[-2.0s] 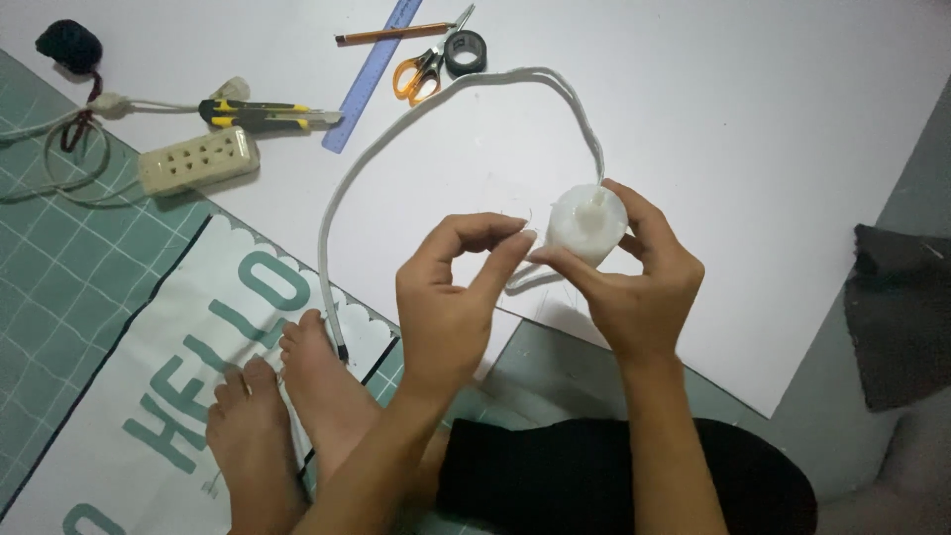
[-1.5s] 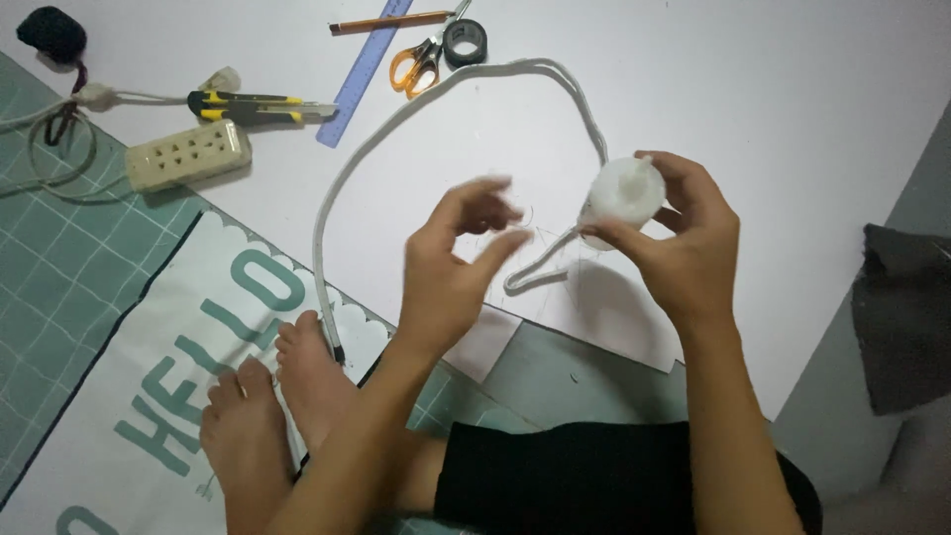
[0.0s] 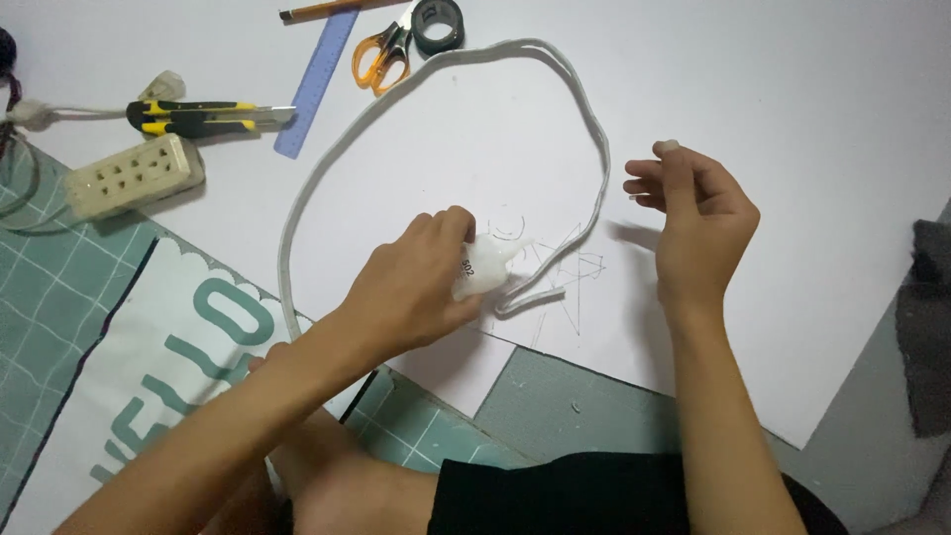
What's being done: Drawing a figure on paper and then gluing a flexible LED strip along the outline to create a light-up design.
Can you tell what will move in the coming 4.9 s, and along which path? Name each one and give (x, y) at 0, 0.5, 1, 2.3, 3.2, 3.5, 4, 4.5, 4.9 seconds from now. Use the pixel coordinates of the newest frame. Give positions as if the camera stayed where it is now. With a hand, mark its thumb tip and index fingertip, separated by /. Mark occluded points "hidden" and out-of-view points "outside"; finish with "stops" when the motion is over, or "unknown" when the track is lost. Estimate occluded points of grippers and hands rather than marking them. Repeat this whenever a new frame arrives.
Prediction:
white plastic glue bottle: (475, 266) (478, 271) (478, 269) (481, 270) (486, 269) (500, 259) (787, 341) (911, 462) (890, 510)
white flexible LED strip: (438, 59) (438, 59) (438, 59) (438, 59) (438, 59) (438, 59) (438, 59) (438, 59) (386, 95)
left hand: (476, 295)/(468, 235) (469, 300)/(465, 238) (467, 298)/(464, 238) (465, 296)/(467, 236) (469, 296)/(470, 235) (497, 292)/(473, 226) (782, 374)/(760, 292) (629, 348)/(607, 307) (543, 202)/(587, 221)
right hand: (675, 147)/(655, 149) (676, 148)/(656, 148) (654, 156)/(650, 153) (646, 156)/(648, 155) (650, 156)/(651, 158) (664, 150)/(671, 161) outside (943, 181)/(925, 176) (669, 230)/(663, 213)

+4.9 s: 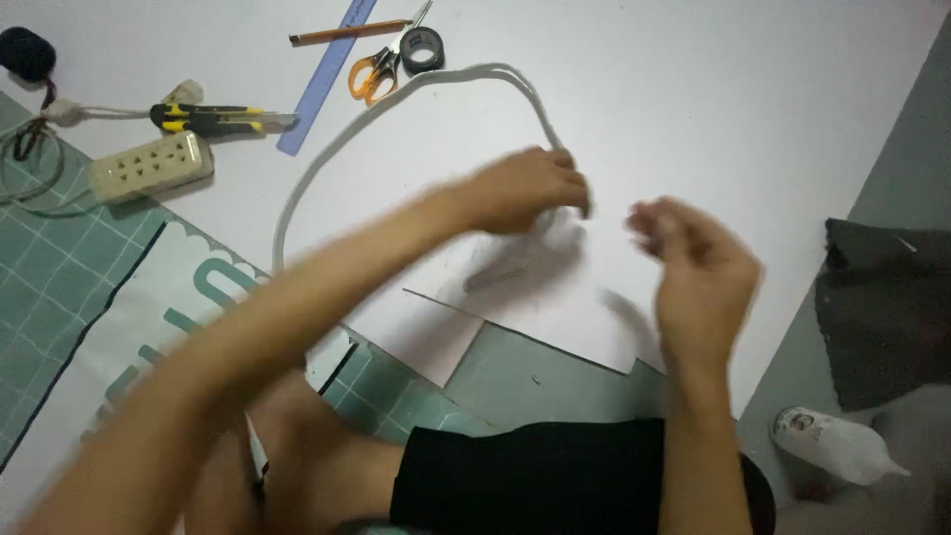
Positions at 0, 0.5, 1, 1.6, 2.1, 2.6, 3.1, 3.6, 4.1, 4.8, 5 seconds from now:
white flexible LED strip: (422, 79) (430, 86) (422, 67) (373, 54) (351, 109) (341, 144) (333, 147) (321, 157) (315, 161) (300, 153) (302, 149)
white sheet with figure drawing: (532, 272) (532, 272) (557, 282) stops
left hand: (547, 198)/(587, 217) (521, 242)/(539, 246) (535, 233)/(551, 236) (532, 220)/(539, 219) (512, 237)/(515, 235) (511, 238)/(517, 248) (513, 235)/(524, 251) (508, 234)/(523, 253) (512, 242)/(516, 253) (514, 246)/(529, 241) (512, 244)/(532, 239)
right hand: (667, 222)/(662, 208) (512, 284)/(535, 279) (527, 283)/(541, 276) (534, 285)/(544, 278) (535, 283)/(542, 267) (533, 285)/(538, 266) (527, 287)/(533, 272) (529, 283)/(534, 269) (527, 281)/(531, 269) (522, 279)/(533, 269) (520, 277)/(531, 268)

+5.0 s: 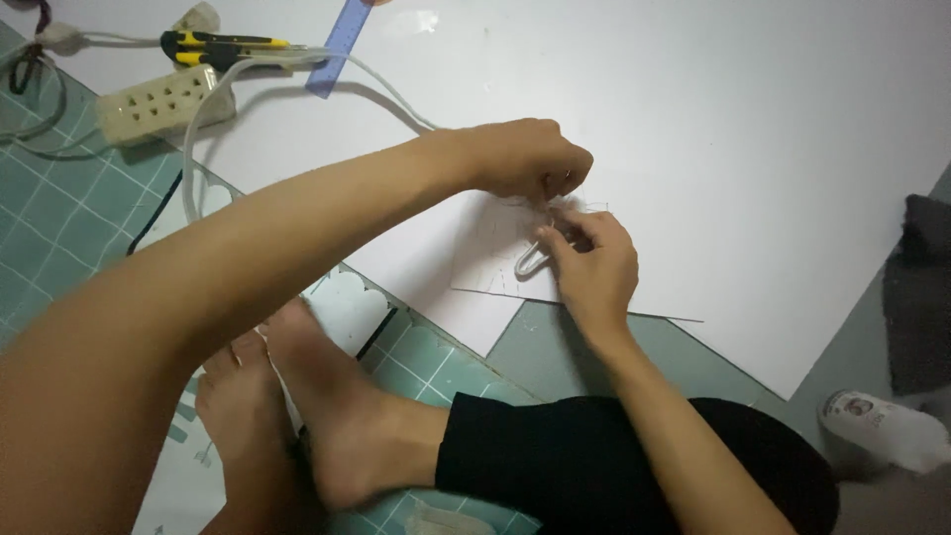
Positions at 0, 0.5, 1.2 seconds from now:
left hand: (535, 198)/(558, 193) (537, 198)/(569, 185) (537, 222)/(548, 191)

